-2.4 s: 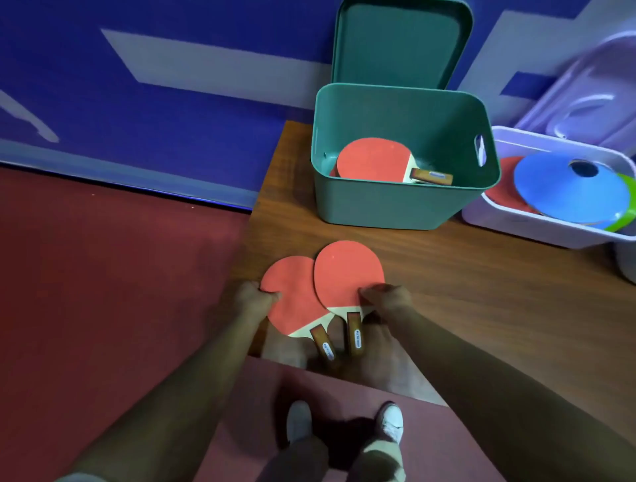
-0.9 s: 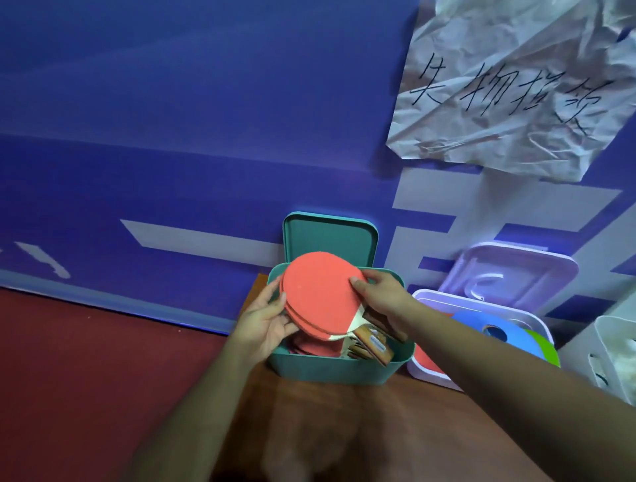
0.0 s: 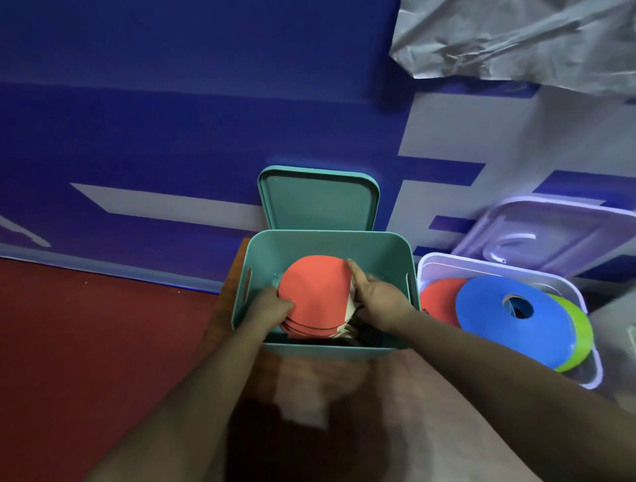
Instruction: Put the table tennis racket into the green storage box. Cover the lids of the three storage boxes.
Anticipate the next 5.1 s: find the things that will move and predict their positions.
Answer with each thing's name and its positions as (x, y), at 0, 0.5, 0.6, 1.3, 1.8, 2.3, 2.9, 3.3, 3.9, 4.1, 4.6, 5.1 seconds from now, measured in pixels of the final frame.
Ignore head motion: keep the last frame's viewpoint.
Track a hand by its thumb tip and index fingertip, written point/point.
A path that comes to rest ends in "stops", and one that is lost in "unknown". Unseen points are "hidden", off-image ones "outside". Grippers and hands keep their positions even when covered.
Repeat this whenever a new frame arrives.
green box lid: (320, 203) (320, 203) (320, 203) (310, 189) (306, 236) (332, 298) (332, 295) (331, 286) (325, 286) (321, 283) stops
left hand: (292, 305)/(286, 305) (254, 249)/(246, 239) (260, 225)/(245, 212) (236, 164)/(243, 153) (315, 268)/(319, 249) (241, 302)/(234, 306) (249, 298)/(235, 303) (253, 284)/(239, 285) (248, 274)/(238, 278) (244, 268)/(236, 274) (238, 263)/(229, 275) (243, 256)/(239, 262)
right hand: (361, 309)/(352, 256) (360, 243)/(381, 221) (357, 219)/(380, 204) (359, 163)/(371, 169) (388, 231)/(370, 221) (417, 287)/(414, 283) (417, 279)/(418, 281) (414, 273)/(415, 276) (410, 271)/(412, 282) (406, 267)/(409, 276) (405, 268)/(404, 286) (403, 263)/(402, 274)

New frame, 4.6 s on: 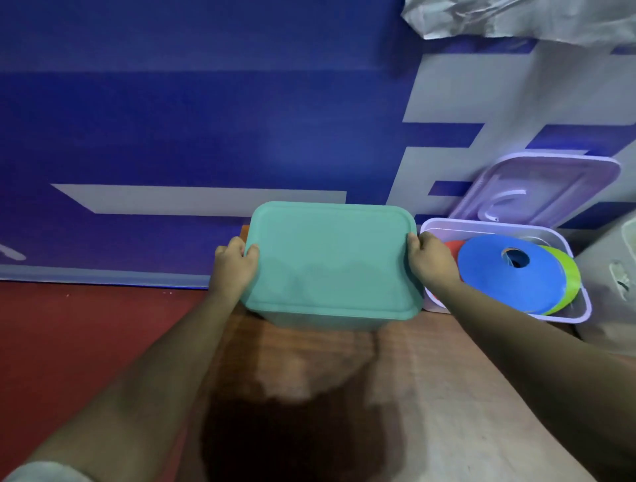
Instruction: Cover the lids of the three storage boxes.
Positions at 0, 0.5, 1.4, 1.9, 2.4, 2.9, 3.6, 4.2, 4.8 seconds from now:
purple box lid with handle: (534, 191) (534, 191) (534, 191) (542, 188) (573, 177) (610, 238) (521, 263) (497, 267) (496, 269)
left hand: (251, 245)/(243, 258) (254, 239)/(249, 246) (403, 189)/(390, 181) (508, 177)/(487, 172) (537, 148)/(524, 155) outside/(615, 229) (472, 253)/(429, 242) (454, 257)/(421, 241) (450, 266)/(428, 254)
right hand: (414, 233)/(414, 251) (410, 229)/(409, 240) (538, 200)/(554, 192) (595, 186)/(608, 176) outside/(630, 149) outside (600, 240)/(602, 244) (576, 251)/(563, 251) (566, 253)/(565, 255)

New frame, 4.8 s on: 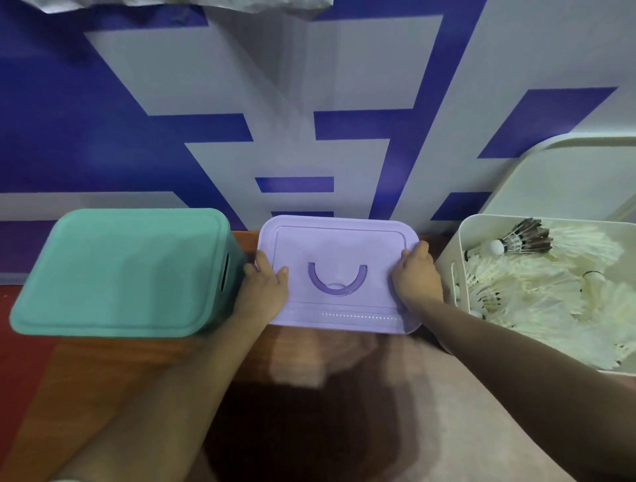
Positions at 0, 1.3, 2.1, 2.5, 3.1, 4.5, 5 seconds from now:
white box lid: (571, 179) (571, 179) (576, 179) (560, 180) (630, 174) (532, 287) (530, 284)
left hand: (281, 272)/(265, 258) (340, 229)/(309, 211) (571, 162)/(524, 144) (538, 170)/(519, 168) outside (494, 282)/(457, 264) (489, 265)/(463, 249)
right hand: (407, 253)/(414, 253) (509, 233)/(524, 222) outside outside outside outside outside

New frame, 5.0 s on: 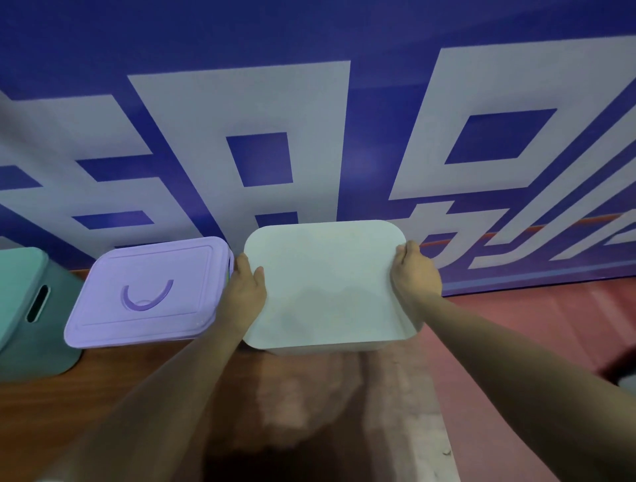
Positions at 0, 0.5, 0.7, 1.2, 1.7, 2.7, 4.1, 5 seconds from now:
purple box lid with handle: (150, 291) (150, 291) (150, 291) (150, 291) (150, 291) (150, 291) (148, 294) (172, 289)
white box lid: (329, 284) (329, 281) (329, 278) (328, 275) (329, 289) (327, 299) (338, 289) (338, 289)
left hand: (259, 270)/(247, 259) (260, 267)/(244, 253) (259, 264)/(244, 250) (254, 257)/(247, 252) (262, 253)/(250, 236) (260, 276)/(240, 260) (92, 319)/(84, 309) (101, 296)/(83, 303)
right hand: (405, 245)/(406, 257) (404, 247)/(401, 257) (403, 237)/(397, 244) (403, 234)/(397, 246) (398, 234)/(394, 230) (392, 251)/(394, 238) (192, 280)/(207, 270) (218, 279)/(233, 273)

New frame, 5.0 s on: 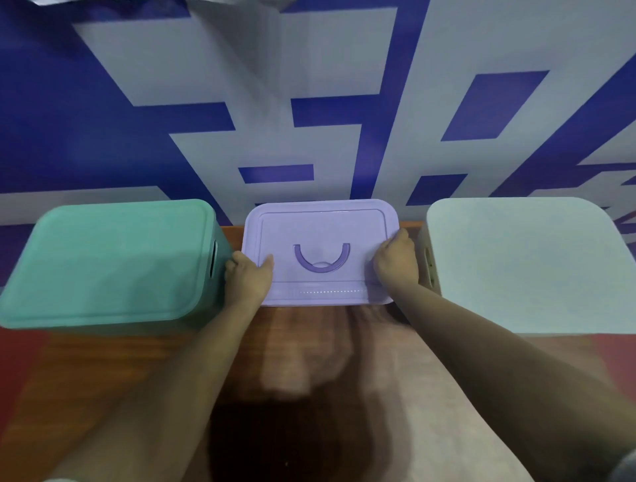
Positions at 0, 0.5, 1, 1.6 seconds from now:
left hand: (266, 255)/(242, 260) (251, 253)/(240, 238) (255, 254)/(246, 238) (263, 252)/(241, 237)
right hand: (391, 244)/(398, 238) (386, 236)/(398, 223) (386, 235)/(393, 221) (375, 236)/(388, 223)

